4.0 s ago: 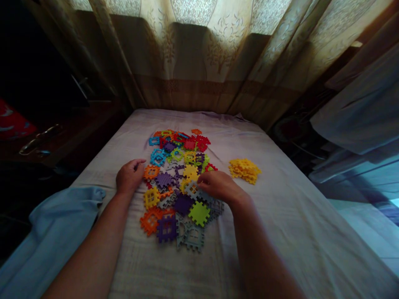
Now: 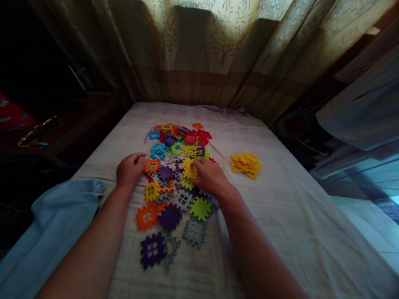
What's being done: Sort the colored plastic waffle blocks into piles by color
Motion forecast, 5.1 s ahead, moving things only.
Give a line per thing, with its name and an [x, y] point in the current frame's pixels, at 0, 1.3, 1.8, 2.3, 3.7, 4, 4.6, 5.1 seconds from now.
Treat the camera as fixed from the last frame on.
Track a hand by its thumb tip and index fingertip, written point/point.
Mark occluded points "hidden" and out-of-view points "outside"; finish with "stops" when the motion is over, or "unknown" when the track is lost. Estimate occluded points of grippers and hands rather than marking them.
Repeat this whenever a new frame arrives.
solid yellow waffle block: [191, 170] [206, 154] [263, 156] [247, 158] hidden hidden hidden hidden
solid yellow waffle block: [186, 164] [186, 164] [186, 164] [186, 164] [217, 152] [231, 158] stops
right hand: [194, 178]/[192, 168] [209, 162]/[211, 152] [260, 162]/[266, 158] [242, 158]/[244, 153] [218, 157]/[221, 152] [231, 159]/[233, 155] [198, 160]/[197, 154] [190, 153]/[192, 153]

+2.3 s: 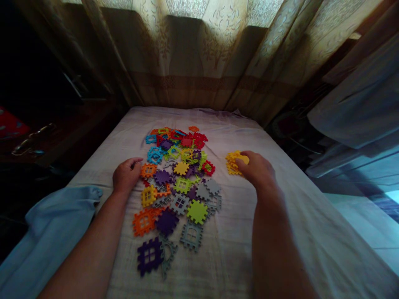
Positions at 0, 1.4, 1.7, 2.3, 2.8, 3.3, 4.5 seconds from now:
solid yellow waffle block: [181, 169] [213, 155] [226, 160] [227, 162] [227, 162] [227, 162] hidden
left hand: [139, 164]/[141, 160] [138, 164]/[142, 160] [138, 163]/[142, 160] [138, 163]/[142, 160] [138, 164]/[142, 160] [138, 164]/[142, 160] [137, 172]/[141, 165]
right hand: [237, 159]/[239, 155] [214, 159]/[217, 155] [227, 161]/[229, 157] [195, 163]/[194, 157] [187, 156]/[189, 156] [192, 154]/[195, 153] [234, 182]/[229, 183]

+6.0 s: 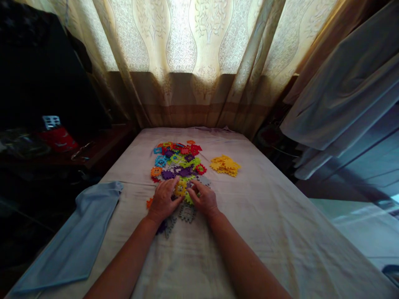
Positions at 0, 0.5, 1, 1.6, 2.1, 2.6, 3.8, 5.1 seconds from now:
yellow window waffle block: [181, 189] [206, 175] hidden hidden hidden hidden hidden hidden
pile of yellow waffle blocks: [225, 165] [225, 165] [224, 165] [233, 149] [237, 147] stops
left hand: [182, 195]/[180, 178] [192, 212]/[192, 188] [190, 205]/[193, 191] [188, 203]/[193, 188] [187, 191]/[191, 179] [187, 190]/[191, 178] [175, 227]/[178, 196] [132, 163]/[141, 163]
right hand: [189, 190]/[188, 182] [209, 175]/[209, 170] [213, 172]/[220, 161] [224, 150]/[227, 147] [228, 145]/[232, 144] [229, 144]/[233, 142] [211, 183]/[212, 176] [208, 175]/[212, 168]

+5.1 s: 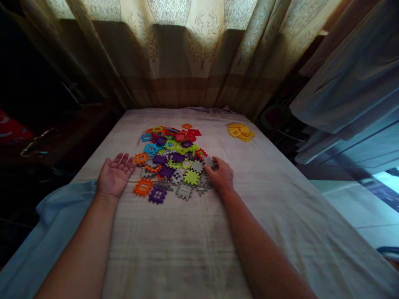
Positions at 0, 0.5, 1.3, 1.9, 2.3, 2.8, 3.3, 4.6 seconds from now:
solid gray waffle block: [209, 162] [224, 160] stops
solid gray waffle block: [197, 167] [197, 167] [202, 169] [229, 159] stops
gray cutout waffle block: [206, 179] [206, 179] [206, 179] [206, 179] [206, 179] [205, 179] [205, 179] [235, 162]
right hand: [207, 166]/[212, 158] [224, 164]/[226, 159] [199, 173]/[198, 166] [229, 163]/[232, 158] [225, 161]/[225, 157] [193, 172]/[195, 166] [209, 182]/[208, 175] [233, 165]/[241, 161]

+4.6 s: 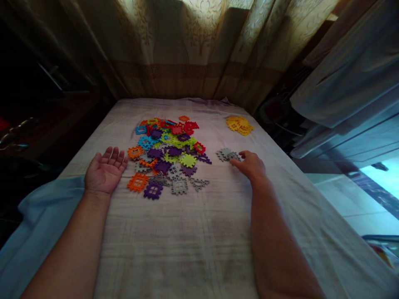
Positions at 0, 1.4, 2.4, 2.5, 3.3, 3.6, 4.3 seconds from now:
gray triangular waffle block: [198, 184] [234, 150] [235, 153] [235, 153] [235, 153] hidden hidden
gray arched-door waffle block: [179, 186] [179, 186] [179, 186] [179, 187] [210, 166] [232, 159] [224, 156]
right hand: [231, 159]/[238, 155] [234, 154]/[233, 149] [188, 186]/[184, 176] [186, 191]/[183, 177] [214, 172]/[214, 164] [230, 163]/[235, 157] [218, 159]/[220, 154]

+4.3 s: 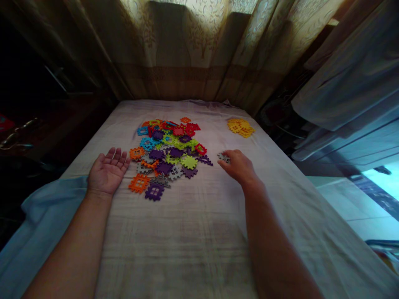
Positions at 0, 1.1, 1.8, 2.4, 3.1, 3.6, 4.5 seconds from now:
gray triangular waffle block: [162, 182] [167, 173] [230, 158] [230, 157] [225, 156] hidden hidden
right hand: [220, 161]/[222, 156] [172, 179]/[168, 175] [236, 156]/[233, 154] [235, 157]/[234, 156] [219, 154]/[216, 153] [172, 182]/[171, 174] [172, 183]/[174, 180]

